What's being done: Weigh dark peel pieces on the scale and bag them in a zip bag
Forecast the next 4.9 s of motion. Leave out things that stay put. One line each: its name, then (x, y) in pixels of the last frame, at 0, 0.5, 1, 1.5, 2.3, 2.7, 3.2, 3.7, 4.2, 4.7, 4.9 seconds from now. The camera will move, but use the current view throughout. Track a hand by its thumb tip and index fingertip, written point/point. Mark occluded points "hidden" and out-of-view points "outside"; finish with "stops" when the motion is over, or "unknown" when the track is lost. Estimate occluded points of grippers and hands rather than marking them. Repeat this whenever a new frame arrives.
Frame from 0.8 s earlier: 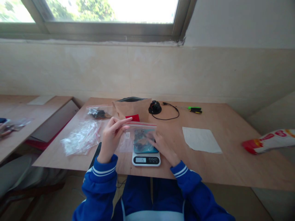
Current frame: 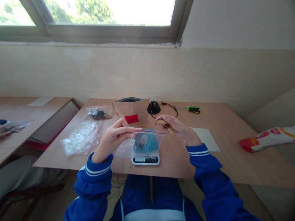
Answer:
clear zip bag with red seal: (139, 142) (141, 142) (145, 142) (149, 137) (149, 144) (148, 157) (144, 165) (139, 133) (130, 123) (126, 125) (126, 127)
handful of tan dried peel pieces: (167, 127) (166, 124) (165, 127) (164, 127) (163, 125) (164, 134) (150, 132) (141, 130) (135, 129) (129, 130) (129, 133)
left hand: (136, 134)/(141, 128) (140, 135)/(145, 131) (141, 134)/(148, 128) (141, 143)/(146, 147) (144, 137)/(148, 140) (145, 139)/(148, 143) (144, 139)/(145, 142) (142, 135)/(143, 135) (121, 120)/(121, 119) (114, 121)/(114, 120) (114, 121)/(114, 120)
right hand: (162, 117)/(155, 121) (155, 130)/(152, 130) (152, 134)/(149, 134) (156, 122)/(154, 124) (145, 122)/(149, 116) (148, 125)/(151, 122) (148, 138)/(145, 139) (148, 131)/(142, 134) (142, 141)/(144, 131) (138, 147)/(135, 141) (140, 145)/(137, 141)

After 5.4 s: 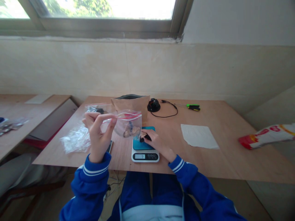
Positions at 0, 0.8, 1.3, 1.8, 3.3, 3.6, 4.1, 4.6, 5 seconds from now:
clear zip bag with red seal: (128, 125) (146, 139) (144, 144) (125, 129) (146, 146) (145, 148) (139, 147) (146, 146) (154, 135)
handful of tan dried peel pieces: (130, 131) (147, 143) (145, 147) (129, 136) (145, 152) (145, 153) (139, 153) (146, 152) (157, 140)
handful of dark dried peel pieces: (145, 137) (150, 117) (143, 130) (121, 132) (143, 145) (140, 147) (135, 149) (141, 145) (153, 139)
brown curled dried peel pieces: hidden hidden hidden (143, 135) (139, 122) (136, 124) (140, 129) (153, 135) (164, 139)
left hand: (115, 119)/(115, 118) (140, 129)/(142, 128) (135, 133)/(137, 132) (109, 123)/(108, 123) (140, 135)/(141, 133) (139, 135)/(139, 133) (135, 137)/(136, 136) (146, 139)/(146, 139) (150, 133)/(151, 131)
right hand: (144, 138)/(140, 131) (143, 119)/(142, 106) (143, 133)/(134, 121) (139, 142)/(137, 128) (141, 125)/(140, 123) (138, 126)/(137, 124) (139, 135)/(139, 131) (144, 135)/(142, 137) (168, 134)/(163, 124)

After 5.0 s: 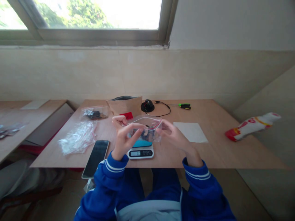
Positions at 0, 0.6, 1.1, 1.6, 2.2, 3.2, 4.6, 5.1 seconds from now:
clear zip bag with red seal: (145, 130) (161, 137) (159, 138) (151, 138) (147, 146) (146, 147) (145, 146) (145, 145)
handful of tan dried peel pieces: (148, 134) (169, 141) (167, 144) (156, 140) (153, 150) hidden hidden hidden
handful of dark dried peel pieces: (144, 133) (161, 141) (159, 143) (150, 141) (146, 149) hidden hidden hidden
brown curled dried peel pieces: (157, 135) (174, 141) (172, 144) (160, 140) (158, 149) hidden hidden hidden
left hand: (141, 128)/(142, 126) (145, 133)/(147, 135) (142, 131)/(143, 134) (133, 132)/(134, 136) (129, 137)/(129, 139) (144, 140)/(143, 141) (144, 140)/(144, 139) (143, 139)/(142, 138)
right hand: (157, 128)/(154, 121) (179, 130)/(179, 130) (177, 131)/(175, 131) (168, 131)/(166, 133) (162, 135)/(160, 137) (149, 143)/(149, 143) (149, 137)/(149, 139) (149, 136)/(147, 139)

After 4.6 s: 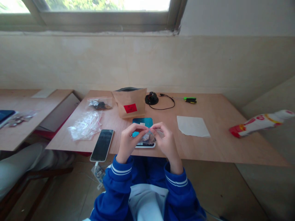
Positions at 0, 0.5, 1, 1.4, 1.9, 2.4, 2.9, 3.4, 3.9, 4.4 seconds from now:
clear zip bag with red seal: (147, 136) (147, 135) (145, 135) (143, 136) (143, 135) (146, 133) (148, 132) (151, 130) (150, 133) (151, 133)
handful of dark dried peel pieces: hidden hidden hidden (141, 140) (141, 138) (143, 136) (145, 133) (150, 133) (147, 135) (150, 135)
left hand: (147, 131)/(147, 130) (146, 130)/(145, 129) (143, 131)/(142, 129) (138, 130)/(138, 130) (141, 130)/(141, 131) (145, 131)/(144, 130) (140, 126)/(143, 128) (147, 128)/(146, 128) (146, 129)/(146, 130) (145, 127)/(148, 130)
right hand: (151, 129)/(151, 131) (151, 128)/(149, 130) (153, 127)/(151, 133) (151, 129)/(149, 134) (148, 131)/(147, 131) (155, 126)/(153, 133) (155, 128)/(156, 129) (155, 126)/(154, 126) (152, 129)/(152, 130) (157, 127)/(151, 130)

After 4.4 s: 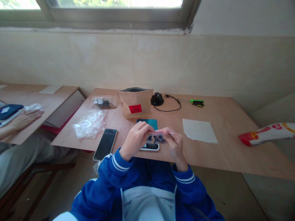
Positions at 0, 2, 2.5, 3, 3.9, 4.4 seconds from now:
clear zip bag with red seal: (157, 136) (103, 97) stops
handful of tan dried peel pieces: (154, 139) (105, 101) stops
handful of dark dried peel pieces: (156, 138) (103, 101) stops
brown paper pouch with red label: (136, 103) (129, 100) (130, 101) (135, 104) (136, 98) (136, 98)
left hand: (151, 130)/(153, 134) (95, 96)/(93, 95) (131, 113)/(126, 100) (130, 110)/(128, 105) (119, 106)/(119, 102) (121, 104)/(122, 96)
right hand: (164, 130)/(157, 133) (121, 90)/(123, 90) unknown

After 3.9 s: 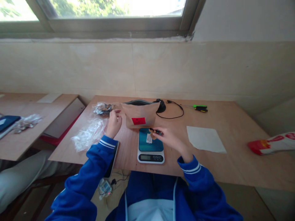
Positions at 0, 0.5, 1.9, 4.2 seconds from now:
orange and dark peel piece: (153, 131) (151, 128) (143, 131) (143, 132)
left hand: (120, 116)/(120, 112) (123, 116)/(124, 108) (138, 113)/(141, 105) (135, 119)/(137, 117)
right hand: (153, 133)/(151, 131) (156, 136)/(155, 124) (144, 133)/(145, 131) unknown

